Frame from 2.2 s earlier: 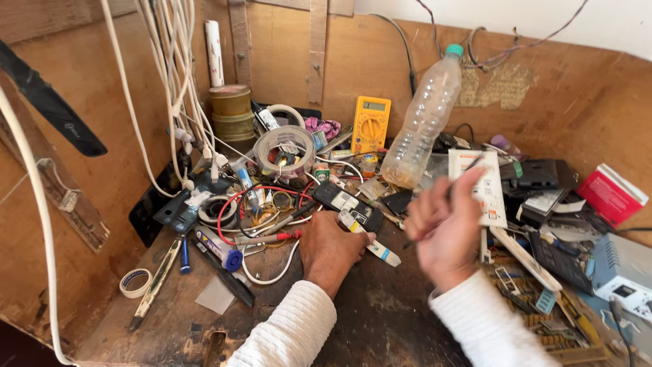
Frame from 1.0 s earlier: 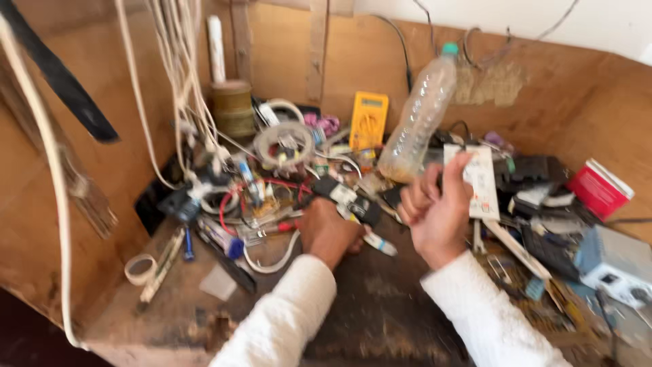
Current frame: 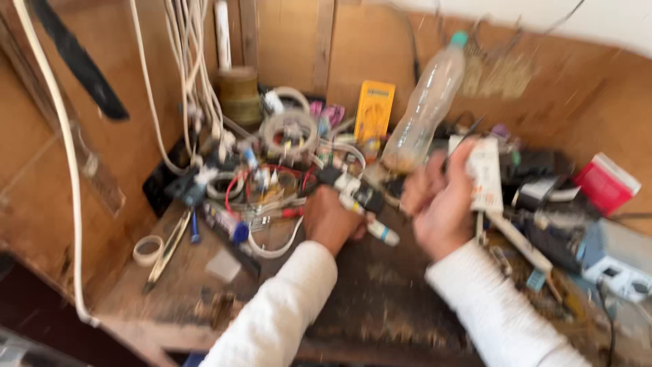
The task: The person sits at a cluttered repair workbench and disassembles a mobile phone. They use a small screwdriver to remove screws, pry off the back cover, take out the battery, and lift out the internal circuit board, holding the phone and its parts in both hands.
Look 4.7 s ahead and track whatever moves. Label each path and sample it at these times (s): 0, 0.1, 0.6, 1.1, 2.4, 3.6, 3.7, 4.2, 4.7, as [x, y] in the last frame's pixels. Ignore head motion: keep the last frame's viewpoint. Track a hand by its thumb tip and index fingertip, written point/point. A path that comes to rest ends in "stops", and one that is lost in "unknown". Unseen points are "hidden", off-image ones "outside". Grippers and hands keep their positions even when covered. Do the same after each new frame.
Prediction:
flat metal pry tool with white, blue and yellow label: [369, 221] [366, 219] [357, 220] [350, 220] [356, 227] [352, 228] [352, 227] [350, 231] [344, 234]
thin dark metal file: [446, 168] [447, 170] [448, 180] [444, 191] [438, 189] [440, 184] [437, 183] [431, 185] [404, 174]
left hand: [366, 219]/[347, 216] [366, 215]/[352, 216] [357, 218]/[337, 203] [354, 215]/[339, 217] [361, 227]/[347, 217] [352, 224]/[346, 222] [354, 222]/[344, 217] [352, 230]/[334, 204] [354, 231]/[335, 203]
right hand: [462, 149]/[433, 190] [456, 158]/[424, 187] [474, 165]/[437, 204] [462, 179]/[432, 183] [473, 167]/[437, 206] [475, 165]/[437, 198] [473, 163]/[436, 199] [463, 160]/[430, 199] [430, 148]/[404, 188]

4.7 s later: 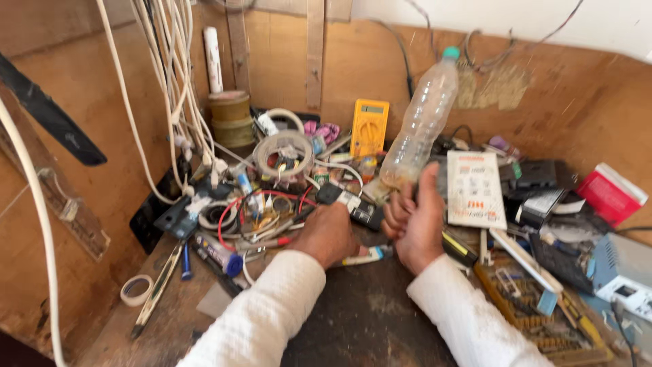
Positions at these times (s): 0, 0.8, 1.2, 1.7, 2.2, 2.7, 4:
flat metal pry tool with white, blue and yellow label: [354, 258] [360, 255] [367, 258] [365, 262] [367, 263] [366, 263] [370, 257]
thin dark metal file: [415, 194] [432, 204] [445, 206] hidden hidden hidden [463, 189]
left hand: [364, 255]/[343, 225] [358, 272]/[369, 247] [367, 258]/[348, 260] [372, 257]/[349, 259] [369, 258]/[348, 237] [366, 264]/[355, 245] [371, 257]/[349, 259]
right hand: [441, 166]/[416, 209] [461, 181]/[429, 220] [476, 184]/[441, 223] [453, 175]/[427, 220] [455, 185]/[430, 228] [450, 183]/[425, 222] [491, 149]/[457, 163]

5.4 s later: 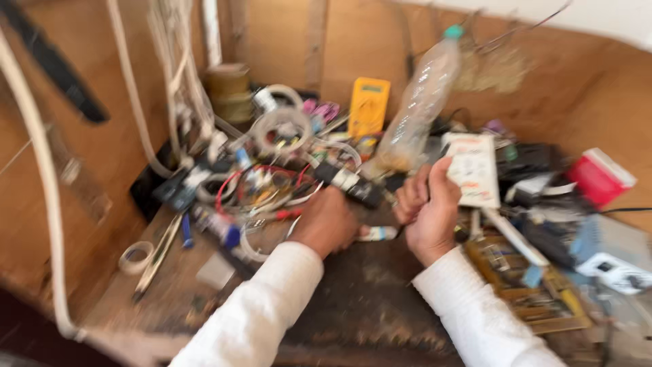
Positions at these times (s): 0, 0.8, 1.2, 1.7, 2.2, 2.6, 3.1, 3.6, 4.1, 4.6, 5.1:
flat metal pry tool with white, blue and yellow label: [364, 233] [309, 246] [300, 248] [330, 261] [337, 266] [334, 256] [325, 255] [324, 252] [316, 247] [316, 252] [319, 253]
thin dark metal file: [428, 192] hidden hidden hidden [431, 226] [448, 226] [435, 226] [434, 228] [407, 229] [380, 230] [379, 235]
left hand: [368, 230]/[343, 229] [310, 242]/[284, 234] [298, 253]/[273, 237] [324, 246]/[318, 231] [337, 265]/[314, 257] [327, 257]/[323, 255] [320, 256]/[321, 243] [323, 252]/[333, 254] [314, 248]/[320, 239] [306, 254]/[320, 249] [317, 255]/[321, 250]
right hand: [457, 158]/[432, 195] [421, 143]/[393, 189] [404, 120]/[369, 182] [409, 165]/[397, 206] [460, 186]/[431, 223] [480, 206]/[442, 240] [468, 201]/[431, 238] [466, 202]/[429, 239] [388, 214]/[378, 227] [345, 246]/[350, 239] [350, 247]/[354, 244]

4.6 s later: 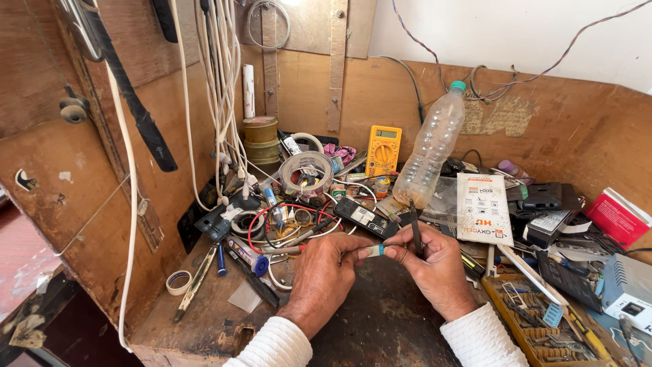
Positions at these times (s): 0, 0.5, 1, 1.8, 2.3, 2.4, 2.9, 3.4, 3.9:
flat metal pry tool with white, blue and yellow label: [365, 252] [367, 254] [370, 258] [371, 258] [373, 259] [373, 259] [370, 258] [350, 255] [355, 263]
thin dark metal file: [417, 236] [416, 240] [395, 251] [392, 249] [390, 248] [391, 248] [388, 246] [424, 227] [409, 229]
left hand: [359, 251]/[370, 247] [367, 253]/[370, 250] [362, 257]/[372, 254] [365, 254]/[370, 247] [361, 255]/[373, 249] [361, 254]/[373, 248] [363, 250]/[364, 246] [360, 240]/[360, 233] [353, 243]/[349, 240]
right hand: [387, 249]/[391, 244] [391, 251]/[395, 247] [378, 264]/[391, 261] [381, 261]/[396, 255] [387, 260]/[398, 254] [389, 260]/[398, 253] [377, 262]/[395, 256] [417, 236]/[414, 229] [405, 235]/[399, 233]

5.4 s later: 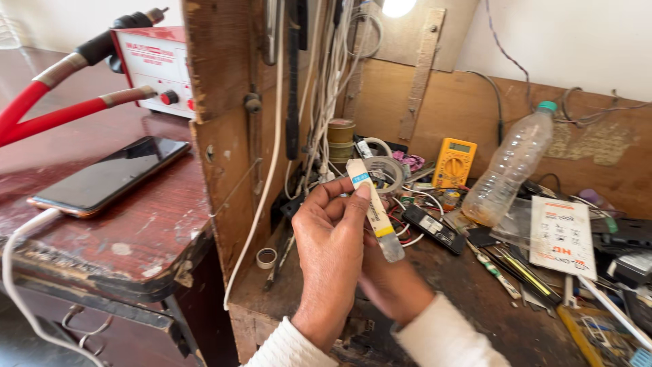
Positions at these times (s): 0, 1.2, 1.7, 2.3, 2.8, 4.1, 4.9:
flat metal pry tool with white, blue and yellow label: [375, 210] [499, 245] [490, 247] [496, 247] [493, 250] [477, 263] [483, 256]
black mobile phone with open back: [434, 228] [443, 237] [448, 235] [426, 228] [430, 249] [440, 256] [443, 256]
left hand: [363, 186]/[362, 185] [428, 217]/[408, 195] [444, 221]/[410, 195] [434, 226]/[430, 219] [440, 255]/[439, 238] [449, 258]/[442, 238] [451, 257]/[444, 235]
right hand: [347, 230]/[335, 220] [500, 245]/[490, 249] [491, 246]/[484, 255] [496, 247]/[496, 242] [497, 252]/[492, 253] [474, 271]/[477, 261] [473, 253]/[476, 244]

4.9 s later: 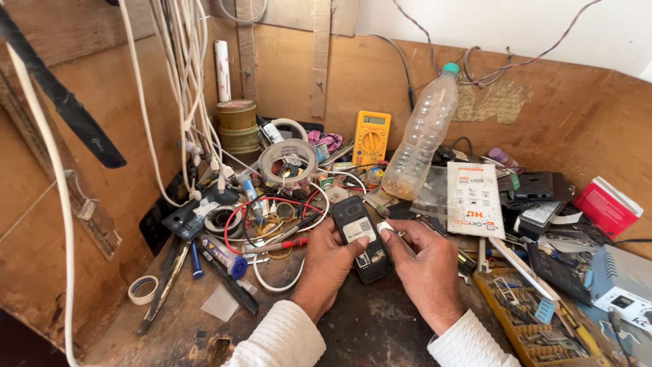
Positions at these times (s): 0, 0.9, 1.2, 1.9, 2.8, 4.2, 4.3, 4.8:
flat metal pry tool with white, blue and yellow label: [395, 236] [386, 238] [391, 245] [392, 235] [384, 230] [390, 248] [391, 250] [415, 260]
left hand: [366, 240]/[359, 218] [367, 242]/[361, 223] [365, 241]/[359, 218] [365, 244]/[340, 200] [365, 246]/[346, 205] [358, 236]/[351, 215] [358, 236]/[352, 215] [353, 231]/[352, 214]
right hand: [385, 234]/[388, 223] [382, 235]/[385, 224] [380, 232]/[378, 232] [379, 232]/[382, 221] [376, 227]/[375, 221] [388, 245]/[388, 236] [385, 246]/[385, 242] [403, 232]/[399, 228]

